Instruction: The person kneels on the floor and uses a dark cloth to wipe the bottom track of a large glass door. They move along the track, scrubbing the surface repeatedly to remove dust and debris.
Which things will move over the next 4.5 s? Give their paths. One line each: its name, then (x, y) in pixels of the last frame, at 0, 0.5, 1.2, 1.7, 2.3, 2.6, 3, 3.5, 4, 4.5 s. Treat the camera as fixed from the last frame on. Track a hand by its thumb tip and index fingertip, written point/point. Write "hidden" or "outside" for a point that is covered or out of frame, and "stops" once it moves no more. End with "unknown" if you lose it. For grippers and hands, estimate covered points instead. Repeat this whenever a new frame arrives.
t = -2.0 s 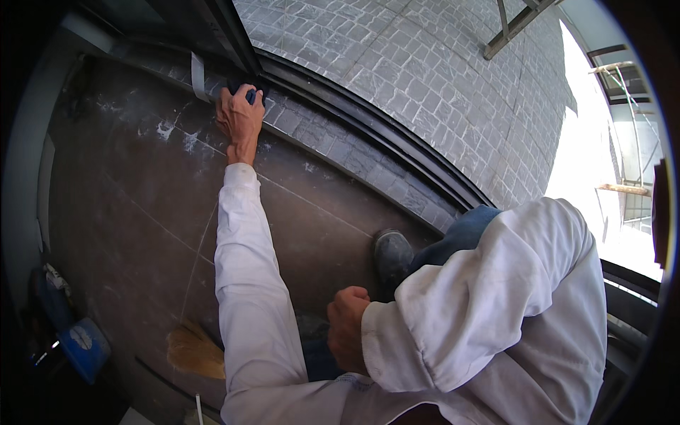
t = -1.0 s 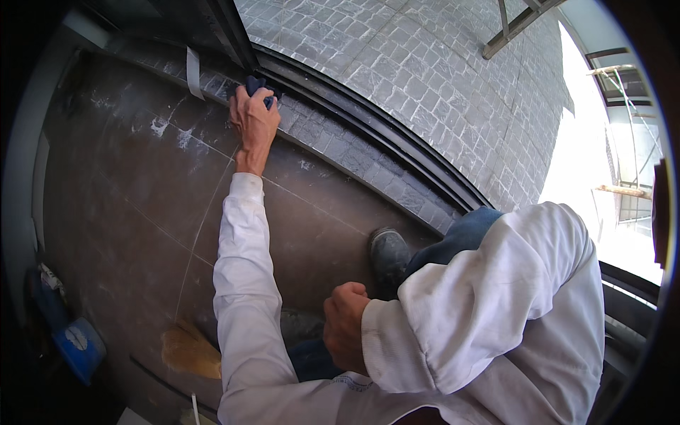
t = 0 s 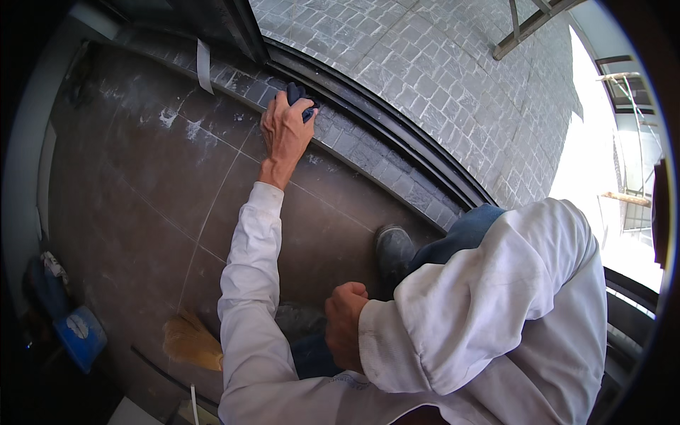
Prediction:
dark blue cloth: (299, 100) (270, 84) (262, 86) (253, 80) (242, 79) (253, 79) (259, 77) (285, 89) (278, 89) (257, 90)
left hand: (309, 110)/(305, 101) (290, 95)/(281, 88) (279, 92)/(271, 84) (266, 78)/(258, 73) (255, 81)/(249, 76) (269, 82)/(263, 77) (269, 81)/(264, 74) (292, 104)/(293, 94) (292, 101)/(288, 94) (272, 95)/(267, 90)
right hand: (348, 334)/(334, 311) (365, 344)/(349, 322) (366, 342)/(349, 320) (366, 341)/(347, 318) (366, 342)/(346, 316) (361, 346)/(341, 321) (365, 342)/(346, 315) (362, 348)/(340, 320) (365, 346)/(343, 319) (361, 339)/(346, 319)

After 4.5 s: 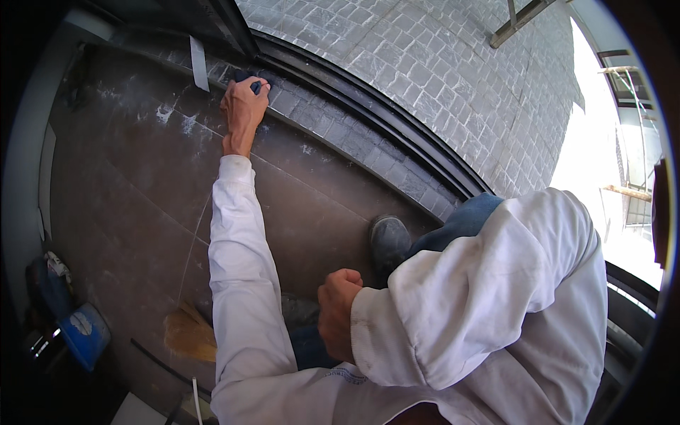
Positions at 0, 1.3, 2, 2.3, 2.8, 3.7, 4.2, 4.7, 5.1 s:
dark blue cloth: (250, 83) (251, 72) (248, 75) (282, 86) (234, 70) (276, 85) (395, 158) (236, 111) (91, 154)
left hand: (265, 87)/(260, 83) (265, 72)/(261, 69) (263, 74)/(256, 71) (304, 96)/(297, 88) (248, 70)/(241, 67) (296, 93)/(292, 87) (399, 172)/(399, 165) (251, 117)/(244, 113) (102, 153)/(96, 153)
right hand: (353, 329)/(337, 309) (357, 311)/(374, 310) (346, 306)/(358, 300) (340, 312)/(348, 305) (352, 312)/(357, 302) (376, 336)/(352, 328) (373, 328)/(340, 341) (332, 300)/(314, 337) (321, 341)/(292, 340)

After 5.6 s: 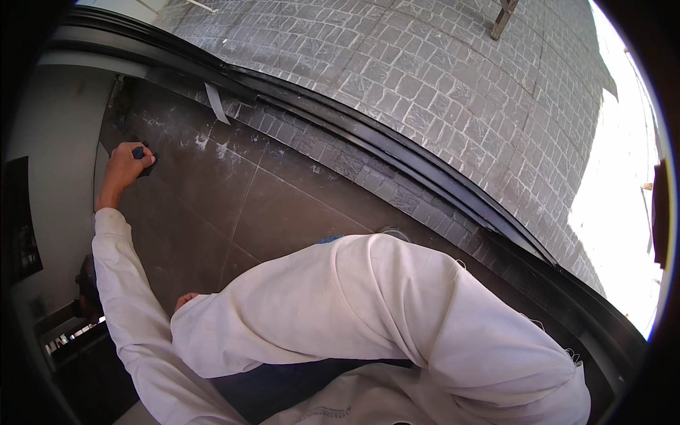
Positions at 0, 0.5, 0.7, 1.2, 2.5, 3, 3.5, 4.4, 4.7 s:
dark blue cloth: (142, 159) (168, 129) (181, 126) (187, 153) (202, 152) (233, 113) (221, 86) (264, 105) (225, 89)
white strip of protective tape: (216, 103) (216, 103) (216, 103) (216, 103) (212, 89) (191, 108) (168, 110) stops
left hand: (148, 159)/(143, 159) (175, 129)/(170, 127) (190, 127)/(189, 123) (192, 162)/(192, 156) (196, 146)/(204, 144) (244, 116)/(239, 113) (229, 84)/(224, 80) (271, 115)/(267, 109) (238, 92)/(233, 87)
right hand: (277, 334)/(254, 328) (296, 295)/(274, 287) (307, 283)/(297, 268) (343, 249)/(339, 229) (246, 113)/(243, 107) (264, 107)/(252, 101) (340, 181)/(331, 149) (309, 208)/(327, 180) (309, 207)/(325, 180)

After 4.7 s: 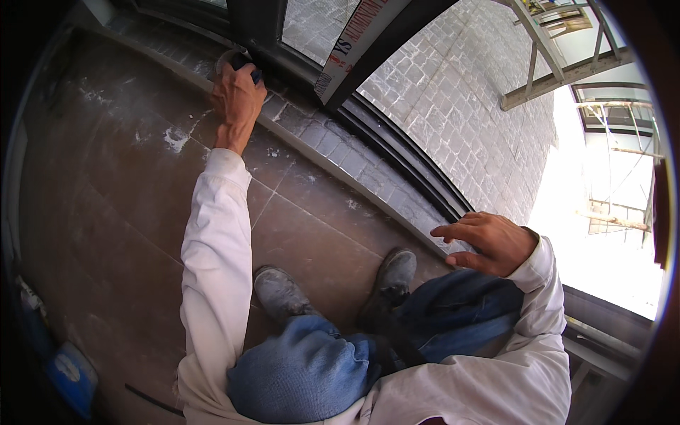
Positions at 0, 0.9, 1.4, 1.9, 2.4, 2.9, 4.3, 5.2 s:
dark blue cloth: (245, 70) (287, 109) (335, 143) (232, 67) (276, 98) (302, 111) (256, 111) (193, 114)
white strip of protective tape: (223, 60) (223, 60) (223, 60) (223, 60) (223, 60) (223, 60) (223, 60) (257, 63)
left hand: (262, 82)/(258, 72) (295, 118)/(294, 112) (337, 152)/(336, 146) (252, 75)/(247, 68) (289, 109)/(287, 101) (313, 124)/(311, 114) (275, 119)/(268, 117) (192, 103)/(197, 102)
right hand: (449, 263)/(438, 232) (454, 257)/(447, 229) (453, 266)/(441, 236) (455, 267)/(443, 237) (449, 267)/(434, 238) (446, 267)/(430, 239) (380, 230)/(355, 208) (256, 109)/(247, 106)

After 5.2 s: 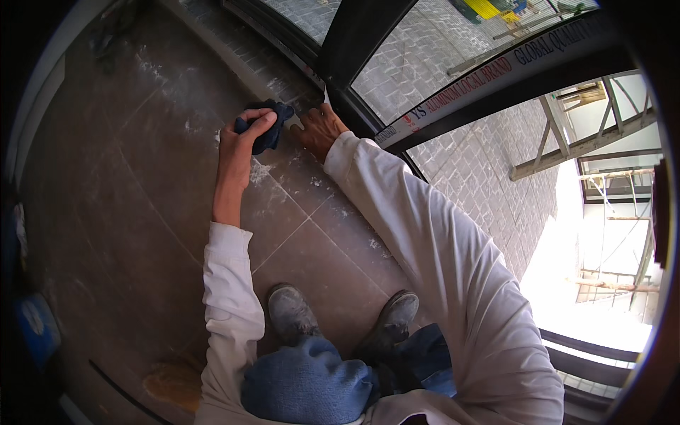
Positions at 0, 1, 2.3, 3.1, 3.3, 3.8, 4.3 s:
dark blue cloth: (266, 124) (276, 78) (271, 86) (307, 127) (313, 127) (319, 130) (284, 91)
white strip of protective tape: (326, 98) (318, 115) stops
left hand: (270, 114)/(270, 115) (290, 83)/(286, 71) (278, 89)/(274, 79) (312, 130)/(311, 118) (314, 134)/(316, 121) (316, 136)/(317, 124) (285, 93)/(288, 80)
right hand: (310, 138)/(302, 133) (452, 265)/(446, 235) (423, 267)/(415, 249) (422, 269)/(412, 249) (439, 274)/(427, 255) stops

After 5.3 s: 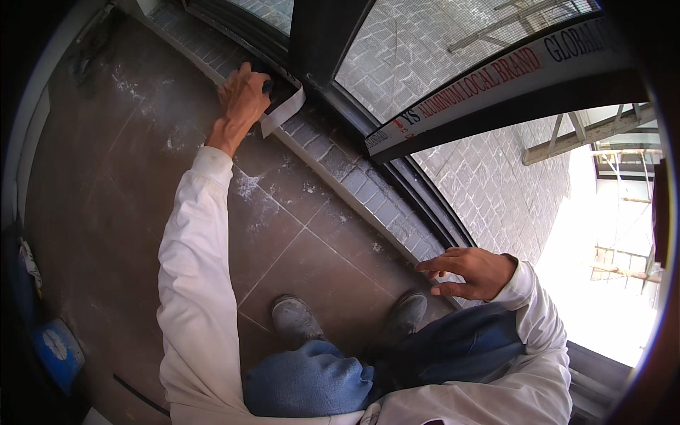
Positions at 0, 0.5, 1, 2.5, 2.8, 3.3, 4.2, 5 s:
dark blue cloth: (258, 83) (267, 94) (312, 126) (289, 108) (243, 73) (226, 72) (220, 53) (238, 57)
left hand: (267, 93)/(267, 78) (278, 101)/(272, 86) (312, 132)/(310, 119) (288, 115)/(288, 99) (253, 80)/(254, 67) (244, 81)/(239, 76) (230, 58)/(223, 47) (247, 67)/(241, 52)

